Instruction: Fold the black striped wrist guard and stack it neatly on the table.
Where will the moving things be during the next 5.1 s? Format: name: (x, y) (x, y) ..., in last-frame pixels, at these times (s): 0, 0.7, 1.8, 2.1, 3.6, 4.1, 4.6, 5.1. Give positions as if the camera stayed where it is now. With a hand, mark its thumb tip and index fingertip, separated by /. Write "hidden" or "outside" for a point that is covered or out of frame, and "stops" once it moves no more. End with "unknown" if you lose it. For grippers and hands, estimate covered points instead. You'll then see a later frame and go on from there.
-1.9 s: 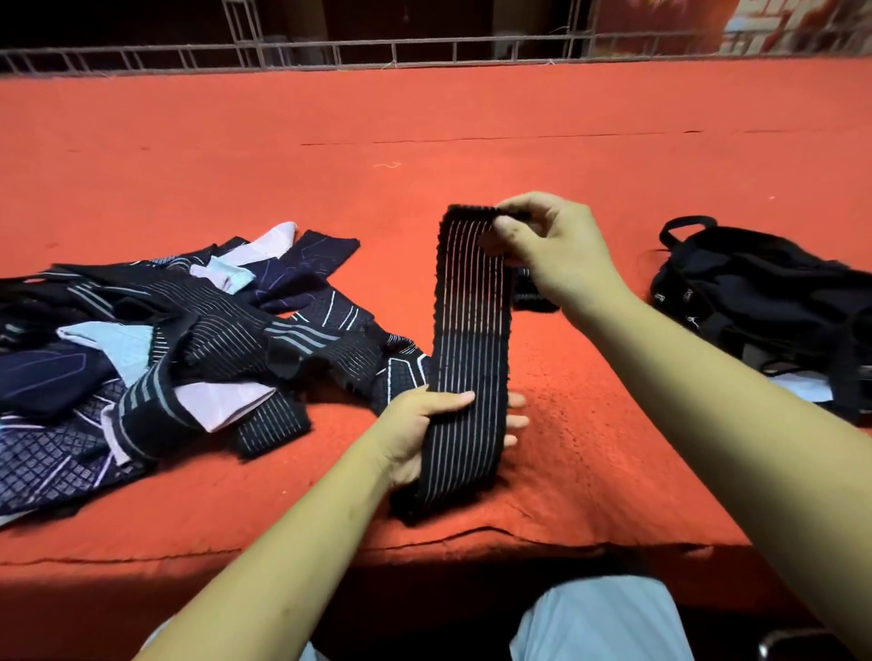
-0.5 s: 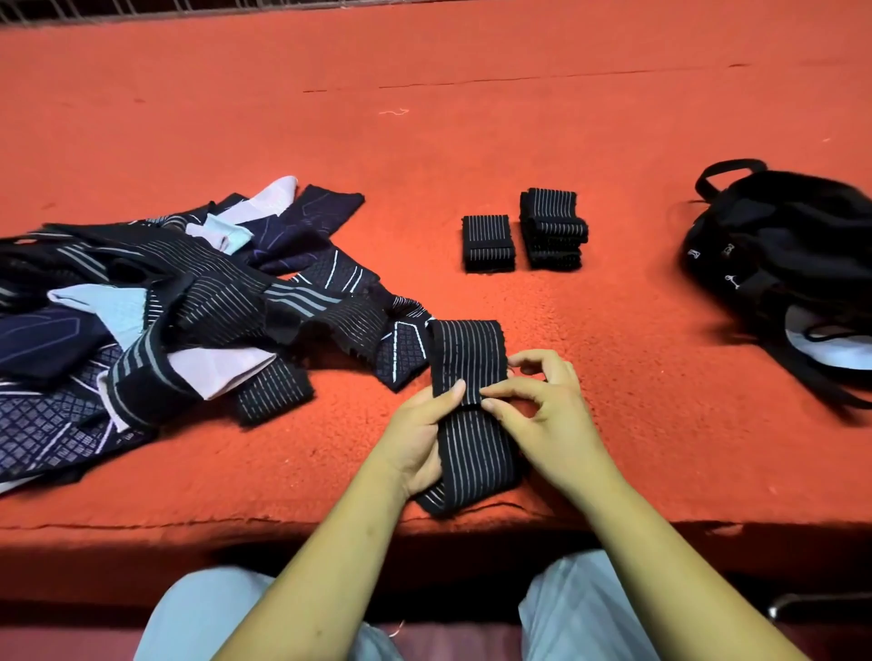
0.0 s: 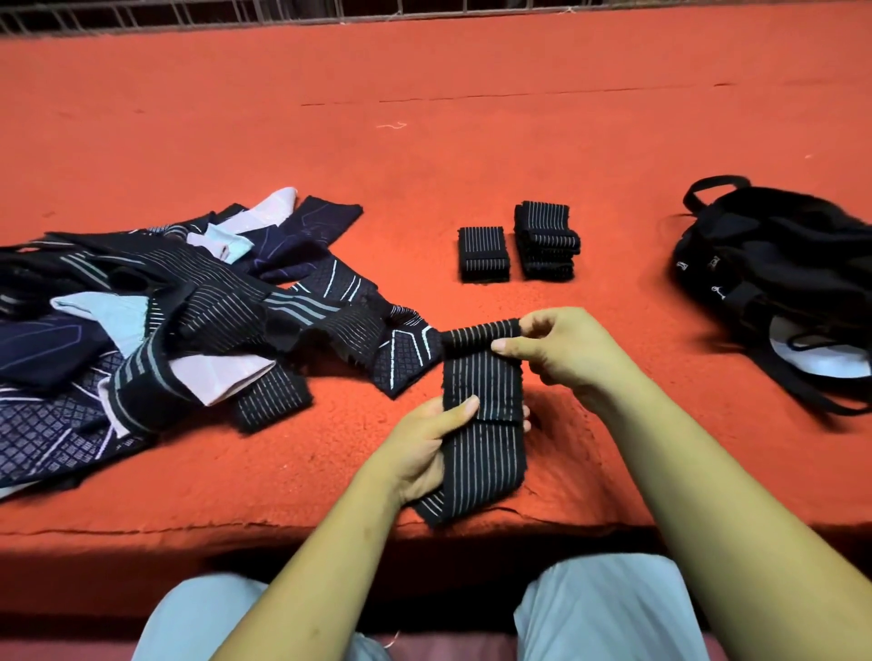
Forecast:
black wrap with thin white stripes: (482, 416) (472, 399) (453, 390) (461, 346) (475, 236) stops
black wrap with thin white stripes: (354, 327) (354, 327) (354, 327) (354, 327) (354, 327) (343, 338) (336, 352) (369, 372)
left hand: (485, 406)/(510, 405) (419, 365)/(492, 387) (458, 377)/(469, 354) (450, 318)/(453, 312) (409, 240)/(414, 233) (337, 344)/(329, 319) (340, 338)/(311, 329) (354, 354)/(320, 345)
right hand: (495, 348)/(517, 350) (512, 356)/(517, 346) (486, 397)/(488, 395) (480, 369)/(481, 380) (490, 287)/(484, 284) (349, 369)/(372, 346) (357, 329)/(373, 322) (401, 350)/(415, 350)

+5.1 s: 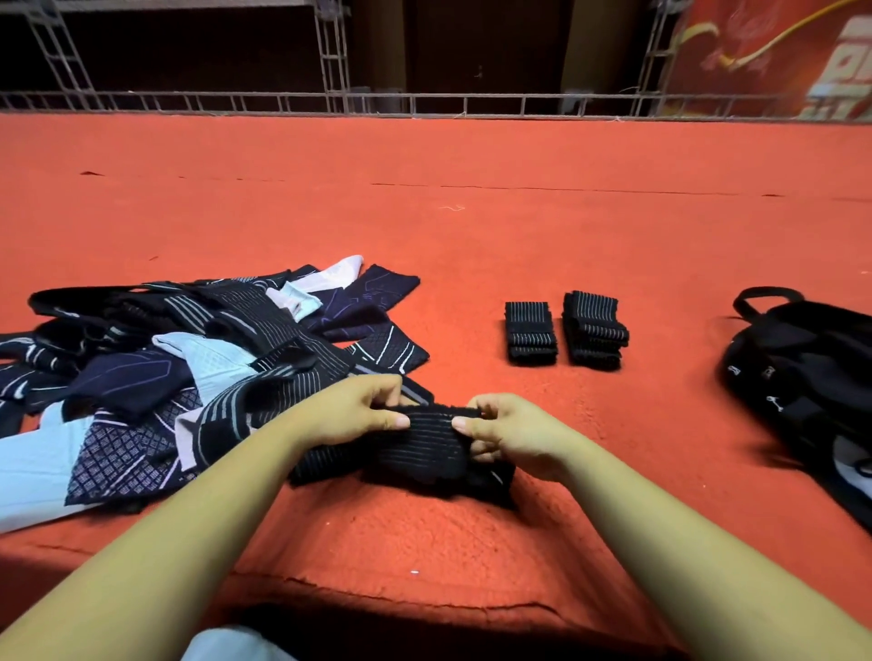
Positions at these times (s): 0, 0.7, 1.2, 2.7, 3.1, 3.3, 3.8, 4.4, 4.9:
black wrap with thin white stripes: (425, 442) (427, 467) (440, 423) (454, 448) (491, 393) (494, 367) (579, 451) (561, 460) (542, 447)
black wrist guard with wide gray stripes: (361, 367) (361, 367) (361, 367) (425, 386) (443, 393) stops
left hand: (410, 421)/(380, 408) (416, 442)/(392, 441) (409, 440)/(401, 423) (414, 347)/(424, 360) (461, 433)/(456, 422) (437, 371)/(430, 379) (529, 521)/(532, 511) (548, 421)/(540, 421) (504, 375)/(518, 376)
right hand: (453, 423)/(467, 425) (459, 485)/(449, 476) (510, 414)/(500, 398) (573, 408)/(587, 410) (621, 316)/(628, 318) (661, 333)/(662, 333) (637, 297)/(640, 301) (591, 327)/(598, 324) (546, 366)/(544, 357)

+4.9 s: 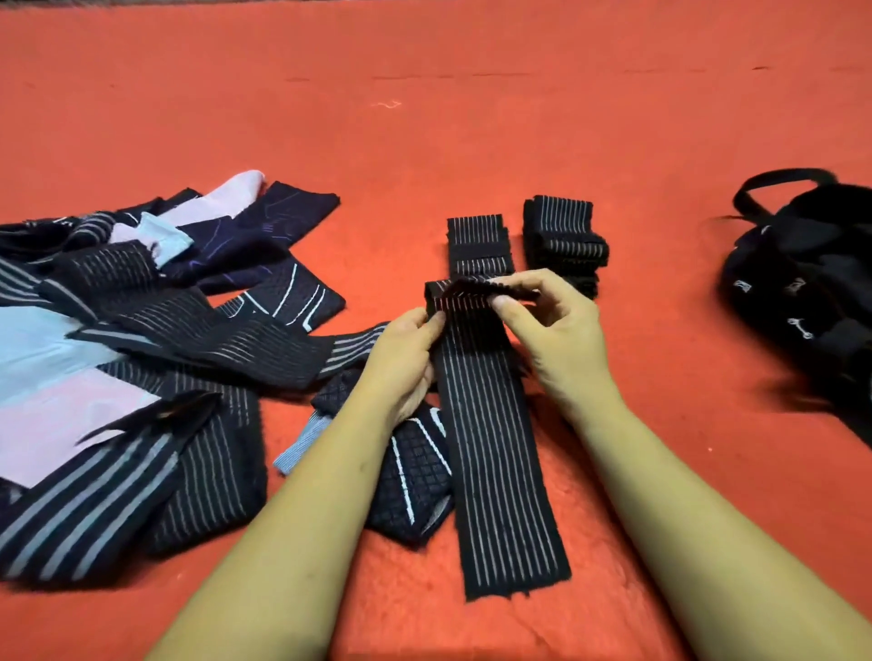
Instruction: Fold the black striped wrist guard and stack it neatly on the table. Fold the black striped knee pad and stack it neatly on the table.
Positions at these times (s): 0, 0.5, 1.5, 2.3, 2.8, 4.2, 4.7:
black wrap with thin white stripes: (493, 423) (470, 409) (480, 392) (484, 339) (448, 328) (478, 218) (478, 218)
left hand: (444, 320)/(462, 320) (422, 296)/(446, 297) (444, 289)/(469, 289) (452, 310)/(477, 316) (430, 293)/(438, 282) (448, 239)/(444, 227) (464, 354)/(451, 318)
right hand: (496, 306)/(493, 294) (477, 353)/(469, 345) (495, 292)/(497, 275) (527, 264)/(520, 259) (500, 358)/(469, 332) (501, 272)/(492, 268) (474, 365)/(503, 353)

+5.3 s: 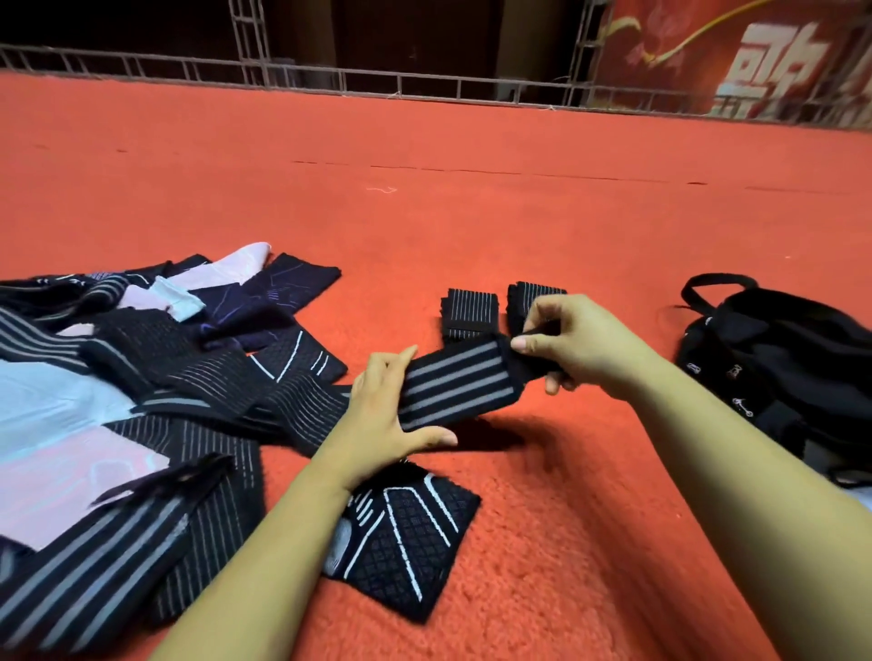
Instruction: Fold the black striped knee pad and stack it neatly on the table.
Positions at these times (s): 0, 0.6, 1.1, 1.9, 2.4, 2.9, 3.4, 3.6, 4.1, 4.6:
black wrist guard with wide gray stripes: (443, 386) (442, 289) (470, 219) (466, 420) (510, 472) (505, 451) (489, 439) (478, 471) (373, 528) (419, 510)
black wrap with thin white stripes: (266, 395) (266, 395) (314, 283) (354, 473) (396, 473) (286, 370) (294, 383) stops
left hand: (453, 433)/(418, 350) (409, 326)/(376, 326) (310, 199)/(308, 195) (405, 358)/(389, 330) (400, 466)/(406, 400) (221, 345)/(204, 355) (423, 402)/(436, 361) (434, 437)/(438, 431) (435, 447)/(397, 450) (333, 491)/(263, 528)
right hand: (516, 339)/(530, 337) (537, 244)/(538, 248) (616, 220)/(601, 230) (434, 374)/(449, 382) (460, 381)/(452, 391) (522, 414)/(506, 415) (488, 398)/(490, 389) (508, 359)/(514, 356) (432, 425)/(417, 402) (515, 429)/(532, 453)

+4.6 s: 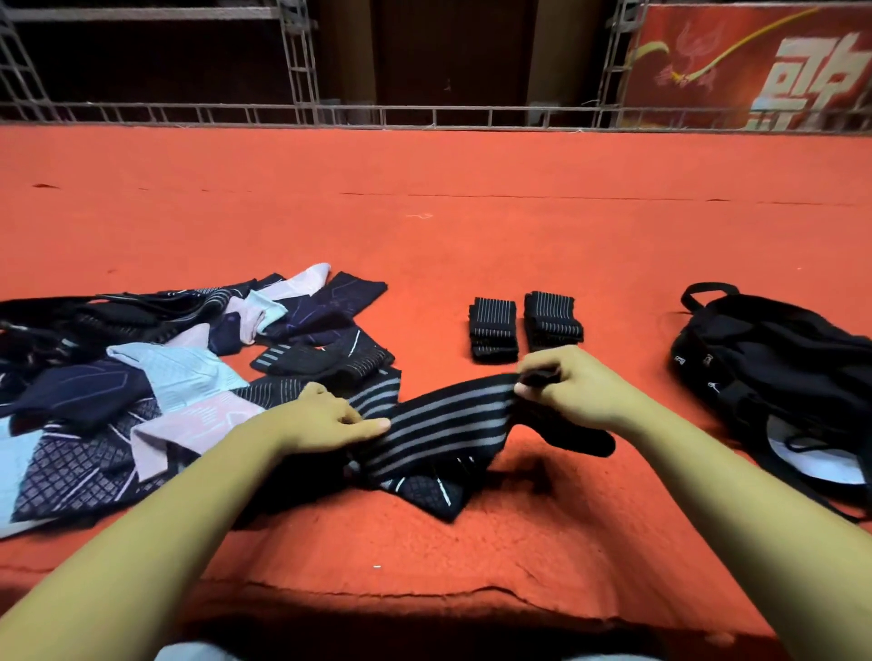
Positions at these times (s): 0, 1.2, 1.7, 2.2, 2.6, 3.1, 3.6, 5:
black wrist guard with wide gray stripes: (450, 420) (448, 453) (443, 430) (444, 440) (445, 435) (447, 434) (452, 423) (455, 408)
left hand: (393, 425)/(344, 454) (448, 456)/(417, 460) (445, 356)/(448, 369) (429, 355)/(444, 362) (428, 355)/(453, 360) (446, 362)/(452, 358) (454, 361)/(458, 352) (438, 356)/(438, 343)
right hand: (517, 387)/(527, 398) (504, 295)/(517, 299) (478, 272)/(479, 275) (464, 366)/(456, 352) (460, 377)/(449, 368) (467, 383)/(448, 374) (477, 350)/(485, 335) (454, 383)/(456, 371)

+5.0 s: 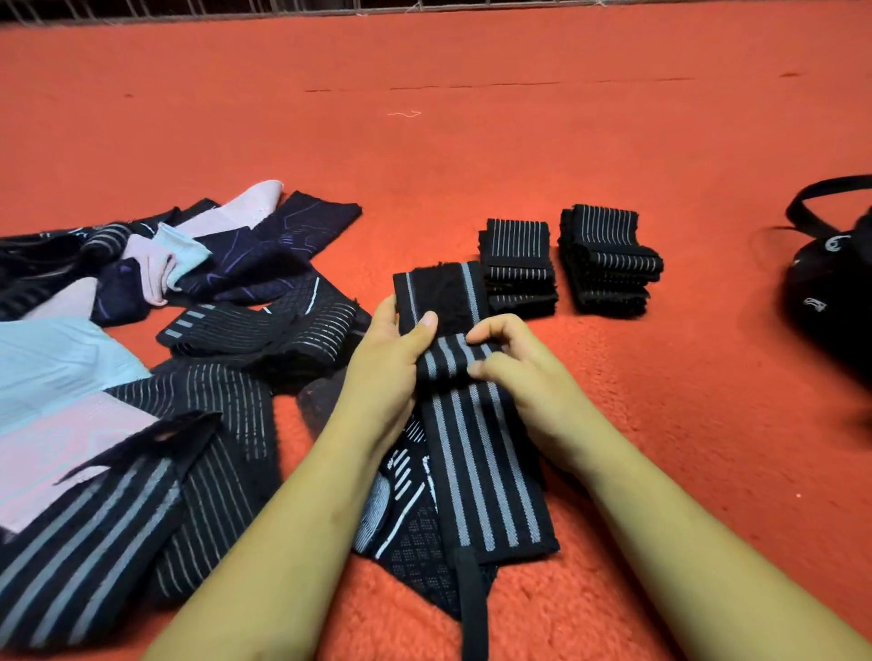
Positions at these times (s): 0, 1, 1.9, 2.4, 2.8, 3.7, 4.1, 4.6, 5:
black wrist guard with wide gray stripes: (467, 409) (466, 355) (471, 289) (533, 196) (528, 233) (509, 254) stops
black wrist guard with wide gray stripes: (200, 327) (200, 327) (200, 327) (200, 327) (200, 327) (200, 327) (378, 351) (404, 231) (405, 186)
black wrap with thin white stripes: (313, 338) (313, 338) (313, 338) (313, 338) (313, 338) (291, 342) (238, 312) hidden hidden
left hand: (434, 319)/(434, 296) (442, 325)/(457, 300) (468, 303)/(458, 301) (487, 235)/(499, 222) (502, 258)/(489, 258) (322, 328)/(291, 335) (256, 321)/(243, 328) (280, 184)/(283, 136) (298, 85)/(310, 123)
right hand: (464, 368)/(466, 345) (499, 303)/(502, 284) (485, 321)/(517, 309) (540, 240)/(538, 245) (542, 264)/(542, 268) (340, 366)/(364, 330) (403, 344)/(412, 342) (421, 135)/(399, 113) (464, 12)/outside

